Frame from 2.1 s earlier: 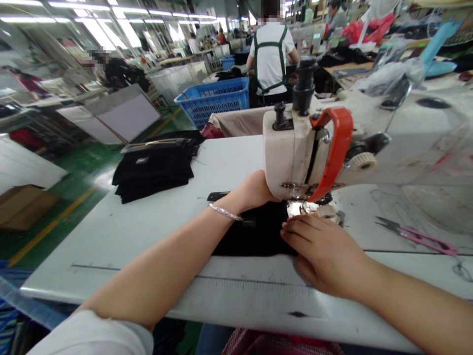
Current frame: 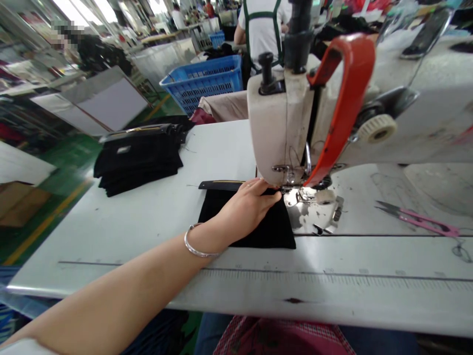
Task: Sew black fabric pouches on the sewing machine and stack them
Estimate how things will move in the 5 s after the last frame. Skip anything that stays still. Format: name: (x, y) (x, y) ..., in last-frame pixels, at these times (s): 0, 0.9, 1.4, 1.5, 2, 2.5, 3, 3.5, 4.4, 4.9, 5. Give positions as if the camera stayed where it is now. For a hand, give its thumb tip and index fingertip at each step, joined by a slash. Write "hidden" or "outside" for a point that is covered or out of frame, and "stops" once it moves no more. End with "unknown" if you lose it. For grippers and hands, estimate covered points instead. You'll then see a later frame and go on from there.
left hand: (274, 200)/(283, 198) (272, 205)/(285, 201) (287, 255)/(286, 213) (280, 248)/(287, 215) (250, 205)/(274, 198) (260, 215)/(276, 210) (257, 209)/(268, 207) (262, 222)/(283, 204) (257, 230)/(285, 206) stops

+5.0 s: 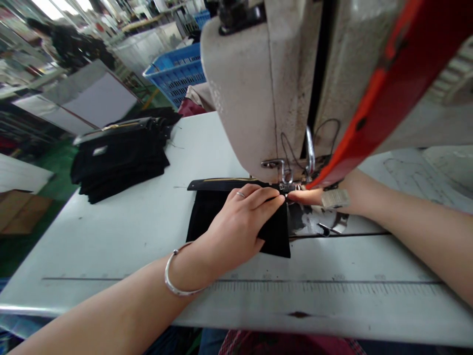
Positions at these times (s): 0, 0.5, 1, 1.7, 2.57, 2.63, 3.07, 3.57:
black fabric pouch: (239, 217) (244, 221) (250, 335) outside outside outside (237, 264) (239, 239)
left hand: (258, 230)/(285, 202) (275, 194)/(270, 181) (255, 258)/(250, 236) (266, 316)/(260, 273) (259, 286)/(258, 250) (261, 278)/(260, 246) (271, 200)/(265, 198) (273, 178)/(272, 172)
right hand: (287, 190)/(291, 187) (294, 188)/(294, 191) (276, 272)/(274, 235) (272, 313)/(269, 287) (300, 275)/(274, 263) (307, 271)/(272, 259) (290, 243)/(264, 230) (289, 231)/(271, 217)

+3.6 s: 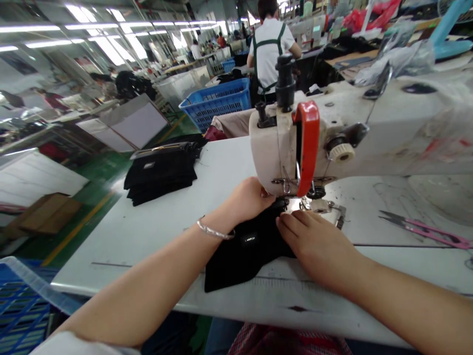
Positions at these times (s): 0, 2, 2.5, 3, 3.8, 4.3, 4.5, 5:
black fabric pouch: (250, 242) (252, 227) (252, 224) stops
left hand: (280, 193)/(279, 189) (282, 229)/(293, 212) (280, 228)/(291, 213) (267, 214)/(276, 211) (279, 242)/(295, 221) (278, 241)/(296, 221) (278, 240)/(296, 222) (278, 232)/(292, 214)

